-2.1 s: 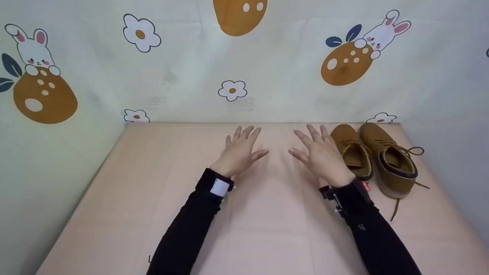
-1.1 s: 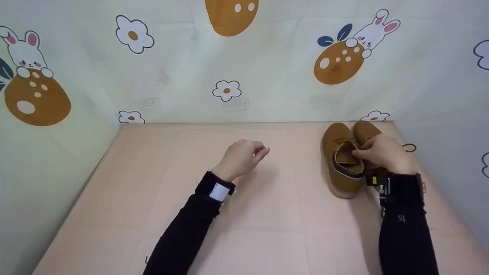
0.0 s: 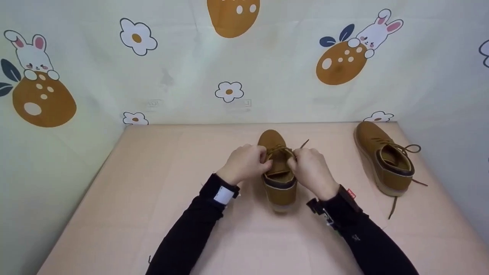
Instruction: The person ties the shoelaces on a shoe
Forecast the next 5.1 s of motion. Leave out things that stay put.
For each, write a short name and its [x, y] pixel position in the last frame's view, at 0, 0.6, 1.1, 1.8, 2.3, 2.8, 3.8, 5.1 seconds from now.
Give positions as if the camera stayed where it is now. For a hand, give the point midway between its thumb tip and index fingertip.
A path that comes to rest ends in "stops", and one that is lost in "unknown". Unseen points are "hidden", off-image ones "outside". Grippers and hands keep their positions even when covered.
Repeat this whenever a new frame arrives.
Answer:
brown shoe: [278, 171] [275, 185] stops
brown shoelace: [282, 150] [280, 167] [285, 169] [272, 164] [273, 165] [275, 165] [281, 167] [275, 164]
left hand: [265, 167] [265, 175] [269, 167] [242, 128] [239, 125] [250, 120] [270, 142] [272, 162]
right hand: [291, 165] [287, 173] [296, 180] [296, 176] [314, 159] [327, 153] [333, 162] [288, 175]

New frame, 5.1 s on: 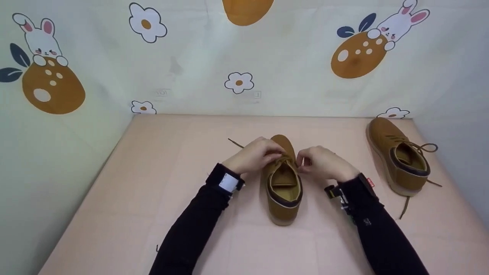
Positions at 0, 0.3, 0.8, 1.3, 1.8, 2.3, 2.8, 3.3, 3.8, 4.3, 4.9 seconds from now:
left hand: [280, 157] [274, 154] [267, 154] [269, 159] [273, 156] [274, 156] [275, 156] [271, 154] [272, 162] [264, 160] [244, 173]
right hand: [297, 171] [310, 159] [345, 143] [336, 131] [294, 163] [287, 162] [286, 163] [324, 151] [294, 168] [307, 159] [326, 165]

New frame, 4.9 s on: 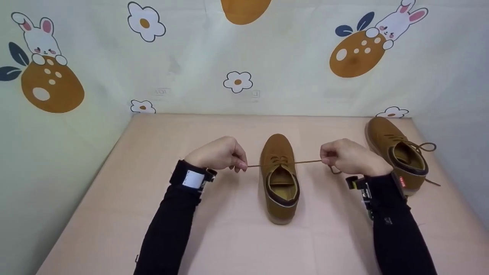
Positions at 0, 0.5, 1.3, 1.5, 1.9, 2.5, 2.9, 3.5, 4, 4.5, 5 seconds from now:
brown shoelace: [280, 163] [279, 163] [280, 162] [280, 161] [281, 161] [281, 161] [282, 160] [275, 154] [276, 154] [265, 150] [265, 152]
left hand: [242, 172] [239, 173] [262, 124] [272, 121] [264, 153] [265, 160] [265, 160] [264, 162] [261, 164] [255, 146] [259, 150]
right hand: [324, 164] [323, 165] [321, 165] [320, 165] [319, 167] [327, 164] [327, 143] [256, 132] [269, 149] [265, 171] [272, 168]

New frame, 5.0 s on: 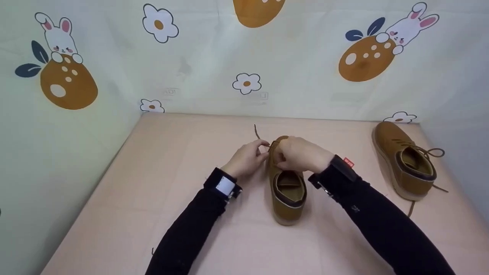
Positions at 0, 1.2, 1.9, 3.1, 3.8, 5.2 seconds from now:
brown shoelace: [273, 153] [273, 167] [271, 164] [277, 160] [285, 164] [284, 163]
left hand: [266, 151] [263, 175] [258, 160] [257, 144] [277, 173] [279, 167]
right hand: [279, 169] [285, 159] [281, 165] [282, 155] [282, 156] [282, 162]

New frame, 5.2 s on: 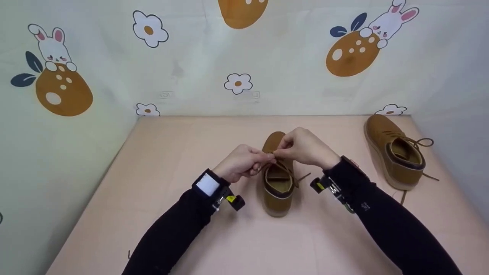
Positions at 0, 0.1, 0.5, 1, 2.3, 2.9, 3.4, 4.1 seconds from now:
right hand: [273, 158] [272, 159] [273, 166] [285, 165] [277, 159] [278, 154] [275, 153] [277, 157]

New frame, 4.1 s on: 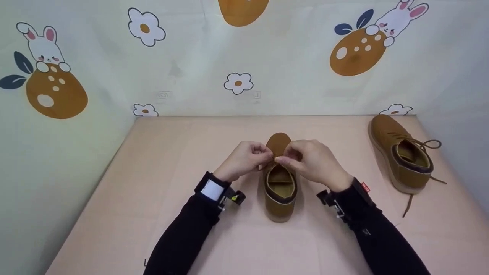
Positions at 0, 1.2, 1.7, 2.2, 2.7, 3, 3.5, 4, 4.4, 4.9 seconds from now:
left hand: [270, 160] [264, 159] [255, 164] [256, 162] [250, 162] [241, 167] [260, 163] [250, 161] [242, 164] [236, 163]
right hand: [279, 160] [292, 169] [304, 171] [299, 170] [303, 171] [303, 175] [296, 173] [302, 170] [304, 174] [308, 171]

